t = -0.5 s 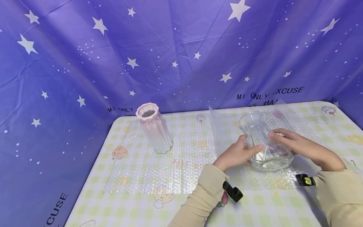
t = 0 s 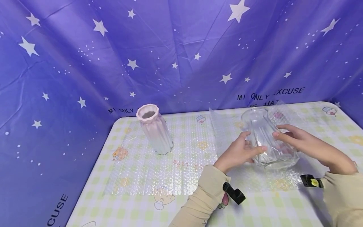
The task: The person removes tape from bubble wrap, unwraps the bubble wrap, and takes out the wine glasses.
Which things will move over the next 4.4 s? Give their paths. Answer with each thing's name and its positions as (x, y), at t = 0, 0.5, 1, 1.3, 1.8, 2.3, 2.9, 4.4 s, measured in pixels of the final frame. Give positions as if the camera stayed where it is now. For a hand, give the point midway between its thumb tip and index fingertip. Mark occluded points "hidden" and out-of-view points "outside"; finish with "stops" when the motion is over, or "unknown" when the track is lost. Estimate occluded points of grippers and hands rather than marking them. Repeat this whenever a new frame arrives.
clear glass vase: (268, 139) (269, 129) (269, 125) (268, 125) (267, 127) (266, 130) (271, 130) (271, 129)
left hand: (264, 138) (263, 134) (263, 132) (264, 132) (262, 132) (260, 134) (262, 133) (259, 124)
right hand: (282, 130) (285, 122) (286, 121) (289, 123) (283, 128) (280, 132) (282, 131) (310, 114)

